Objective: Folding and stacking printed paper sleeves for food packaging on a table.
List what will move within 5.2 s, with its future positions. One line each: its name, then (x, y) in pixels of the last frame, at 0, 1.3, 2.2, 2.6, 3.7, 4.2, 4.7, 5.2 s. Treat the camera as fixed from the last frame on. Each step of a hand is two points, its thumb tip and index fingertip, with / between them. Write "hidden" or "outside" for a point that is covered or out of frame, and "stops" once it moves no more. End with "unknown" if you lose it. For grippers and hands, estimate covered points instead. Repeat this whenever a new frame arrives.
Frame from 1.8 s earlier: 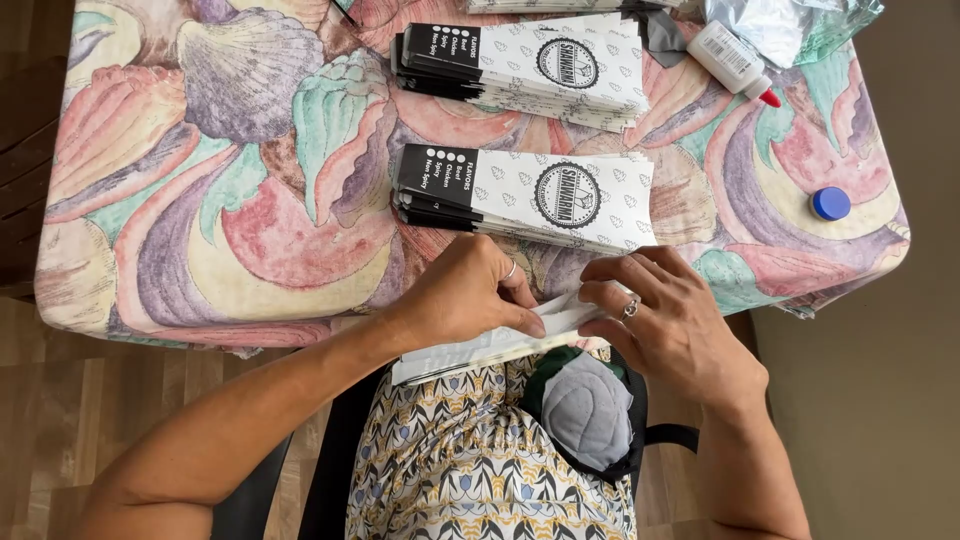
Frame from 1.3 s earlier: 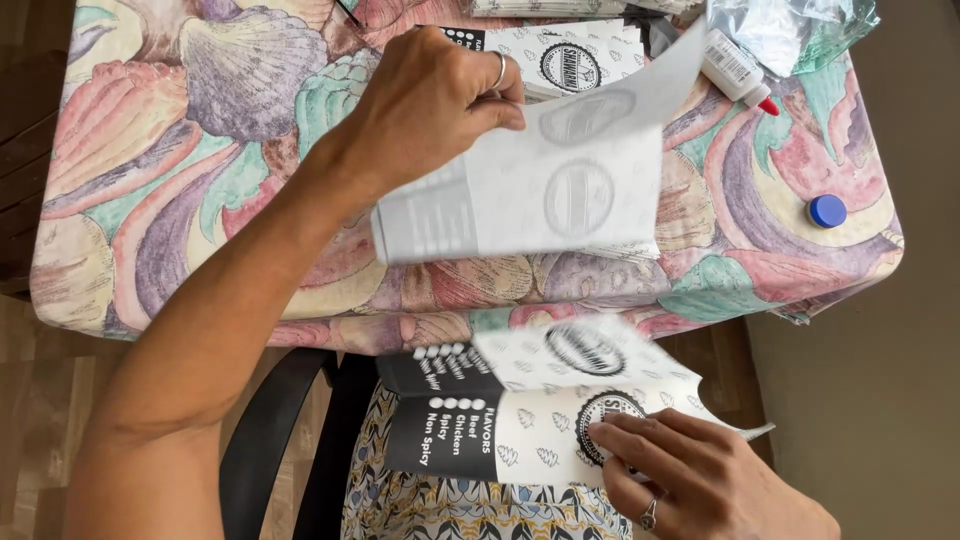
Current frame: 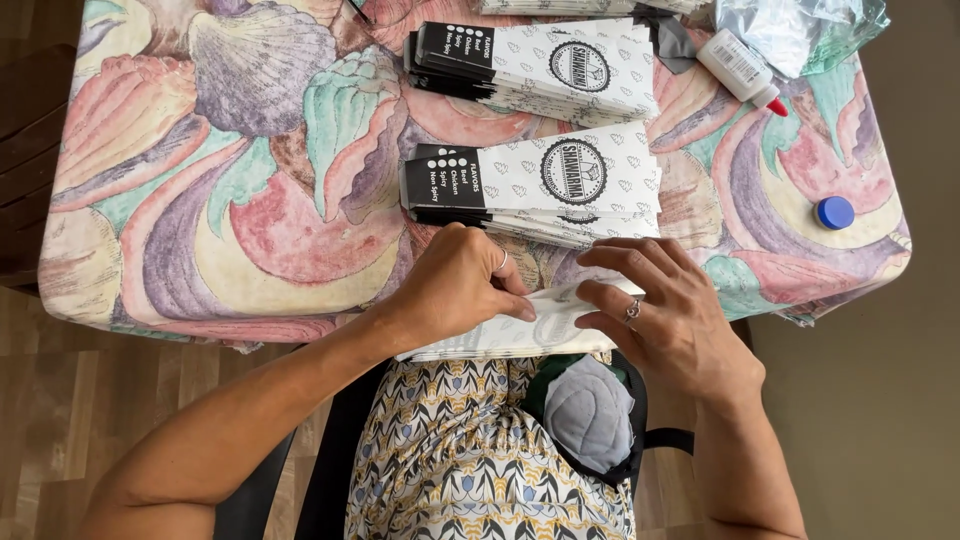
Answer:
small bundle of printed paper sleeves: (518, 330) (534, 334) (532, 326) hidden (741, 202) stops
stack of printed paper sleeves: (533, 187) (533, 187) (533, 187) (533, 187) (548, 198) (548, 186) (557, 195) (556, 193)
printed paper sleeve: hidden hidden (524, 290) (570, 146) hidden hidden hidden hidden
left hand: (531, 307)/(527, 302) (559, 284)/(531, 280) (544, 274)/(532, 273) (564, 102)/(541, 103) (488, 229)/(507, 162) (524, 196)/(531, 143) (516, 183)/(528, 154) (514, 192)/(526, 154)
right hand: (578, 312)/(571, 291) (601, 330)/(598, 338) (584, 343)/(606, 347) unknown

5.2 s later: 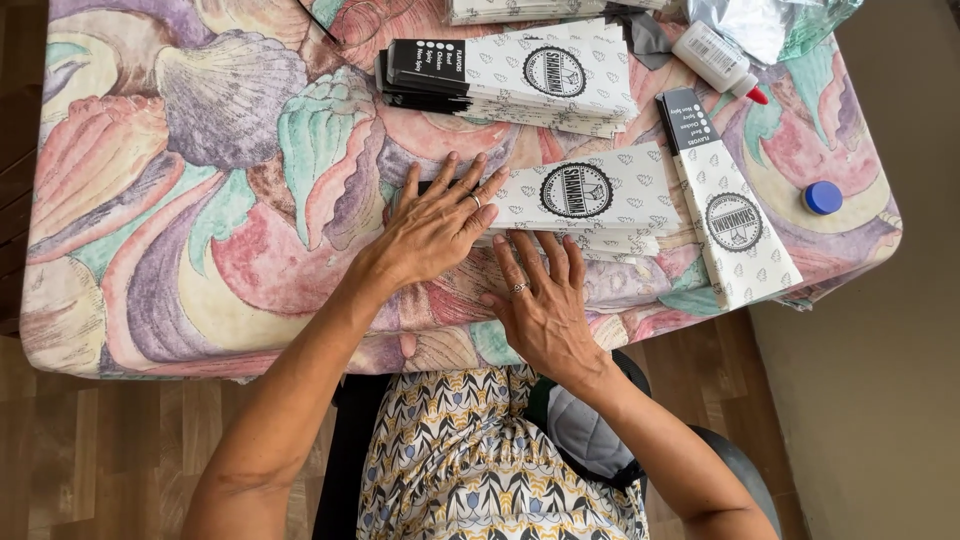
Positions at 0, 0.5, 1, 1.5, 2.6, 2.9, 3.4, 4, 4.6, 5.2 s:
left hand: (498, 209)/(507, 167) (481, 225)/(495, 161) (477, 229)/(495, 168) (512, 254)/(500, 170) (502, 221)/(497, 166) (503, 219)/(497, 163) unknown
right hand: (483, 297)/(495, 240) (492, 289)/(508, 234) (492, 289)/(501, 238) (635, 275)/(651, 251) (509, 239)/(501, 182) (522, 260)/(519, 225) (609, 247)/(606, 228) (579, 278)/(574, 169) (584, 268)/(534, 153) (515, 222)/(514, 167)

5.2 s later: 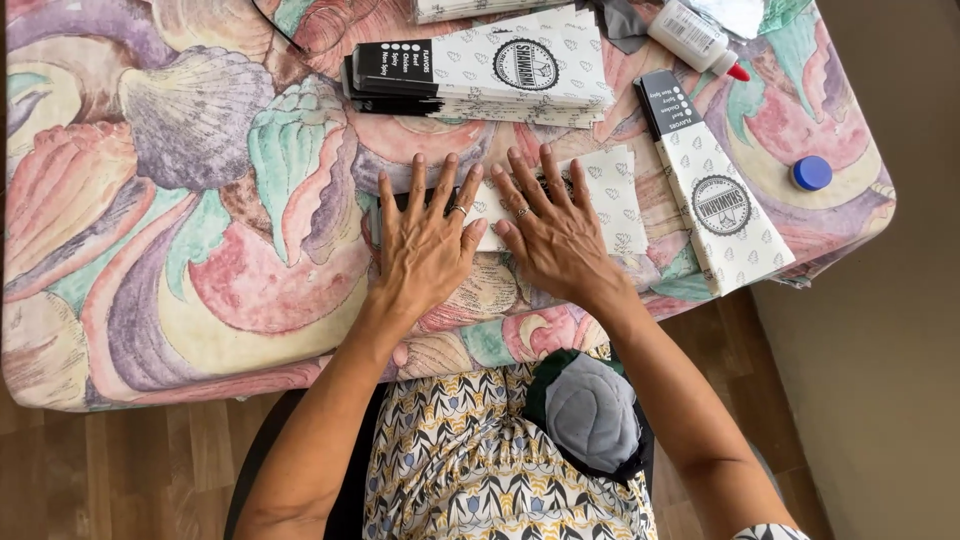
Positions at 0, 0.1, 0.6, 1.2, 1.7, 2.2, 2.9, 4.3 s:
small bundle of printed paper sleeves: (711, 185) (711, 185) (711, 185) (712, 177) (935, 297) (649, 337) (550, 352) (528, 348)
stack of printed paper sleeves: (510, 207) (511, 206) (519, 214) (559, 207) stops
printed paper sleeve: hidden hidden hidden hidden hidden hidden (554, 244) (520, 192)
left hand: (483, 218)/(479, 164) (484, 218)/(480, 164) (479, 237)/(452, 166) (515, 249)/(475, 168) (841, 304)/(871, 201) (612, 316)/(611, 306) (525, 220)/(517, 224) (535, 315)/(531, 311)
right hand: (498, 223)/(493, 166) (498, 222)/(494, 166) (548, 230)/(582, 159) (707, 211)/(718, 217) outside (744, 302)/(722, 281) (597, 371)/(605, 363) (585, 327)/(577, 305)

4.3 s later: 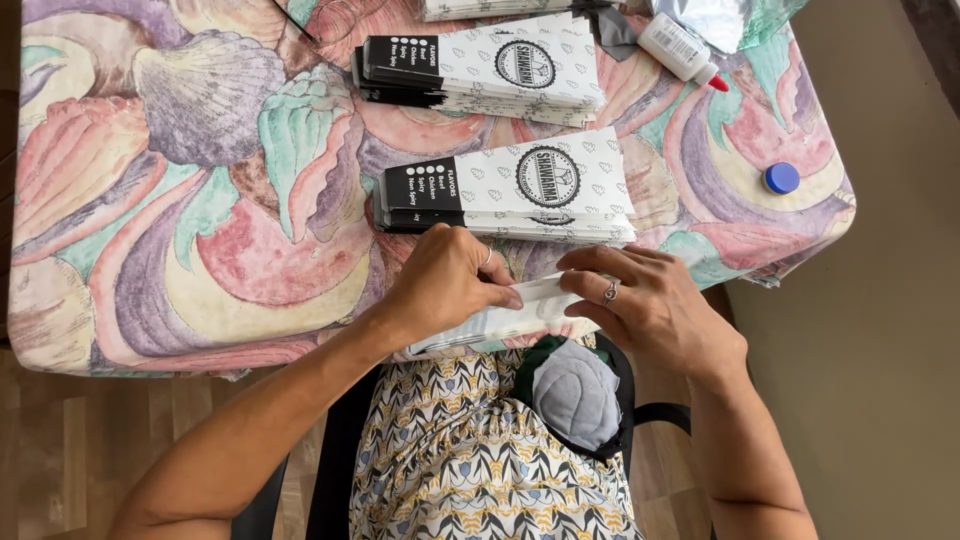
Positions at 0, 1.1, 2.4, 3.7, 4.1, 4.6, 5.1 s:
small bundle of printed paper sleeves: (510, 318) (557, 379) (554, 325) (539, 298) (525, 310) (535, 332) (535, 377)
printed paper sleeve: hidden hidden (517, 238) (508, 173) (508, 173) hidden hidden
left hand: (518, 297)/(514, 294) (498, 234)/(463, 224) (503, 200)/(491, 201) (530, 280)/(523, 279) (533, 288)/(528, 278) (519, 103)/(497, 94) (512, 220)/(479, 204)
right hand: (563, 303)/(555, 284) (574, 374)/(578, 385) (580, 351)/(590, 355) (570, 282)/(568, 271) (558, 289)/(557, 272) (567, 416)/(560, 400) (572, 355)/(574, 361)

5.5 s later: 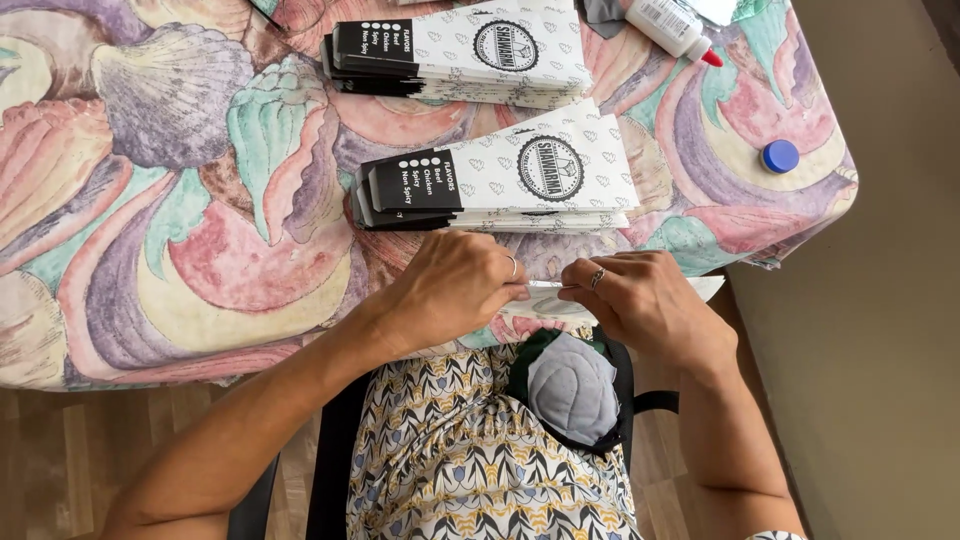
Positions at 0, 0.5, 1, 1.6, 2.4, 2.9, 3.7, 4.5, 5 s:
small bundle of printed paper sleeves: (537, 300) (526, 307) (527, 365) (538, 309) (503, 307) (532, 360) (523, 299) (533, 357) (583, 316)
printed paper sleeve: hidden hidden (523, 137) (502, 168) (502, 168) hidden hidden hidden hidden
printed paper sleeve: hidden hidden hidden hidden hidden (512, 160) (496, 172) hidden hidden
printed paper sleeve: hidden hidden hidden hidden hidden hidden hidden (516, 140) (509, 186)
left hand: (528, 294)/(498, 292) (534, 301)/(520, 292) (513, 92)/(477, 89) (525, 242)/(490, 224) (520, 279)/(508, 274) (490, 116)/(475, 121) (510, 284)/(500, 286) (508, 83)/(475, 86) (481, 181)/(475, 171)
right hand: (567, 288)/(577, 297) (548, 300)/(562, 279) (577, 422)/(572, 412) (559, 303)/(570, 310) (551, 300)/(562, 299) (586, 396)/(580, 403) (548, 290)/(547, 280) (590, 457)/(584, 426) (677, 307)/(655, 301)

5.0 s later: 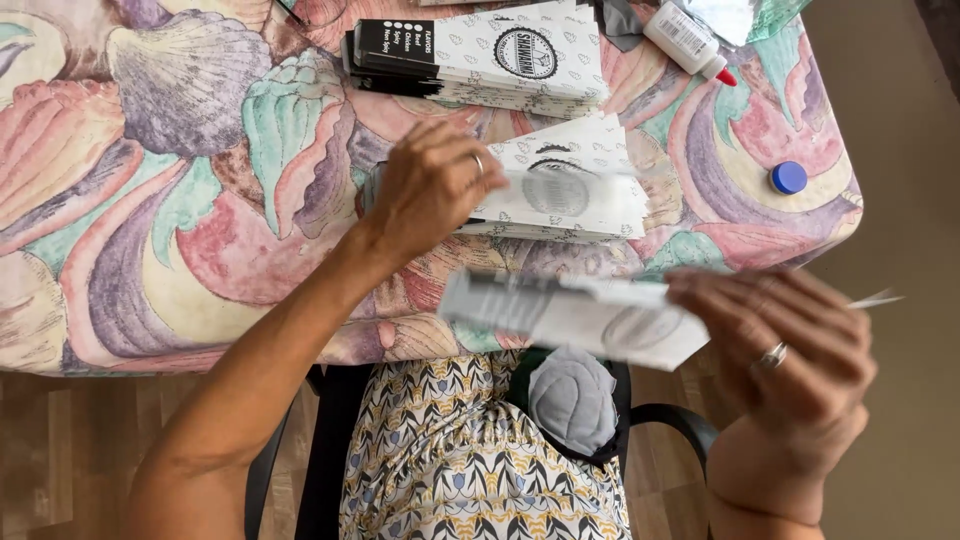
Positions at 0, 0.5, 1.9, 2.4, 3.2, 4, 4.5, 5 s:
stack of printed paper sleeves: (518, 187) (518, 187) (507, 187) (498, 201) (505, 195) (502, 195) (510, 199) (256, 158)
left hand: (497, 182)/(492, 171) (467, 260)/(413, 267) (507, 198)/(494, 138) (418, 200)/(413, 149) (432, 204)/(352, 98) (461, 242)/(470, 181) (473, 247)/(476, 163) (231, 224)/(215, 166)
right hand: (695, 313)/(673, 307) (534, 211)/(526, 208) (522, 202)/(512, 136) (542, 207)/(540, 151) (618, 172)/(635, 142) (569, 248)/(521, 130) (576, 44)/(582, 9) outside

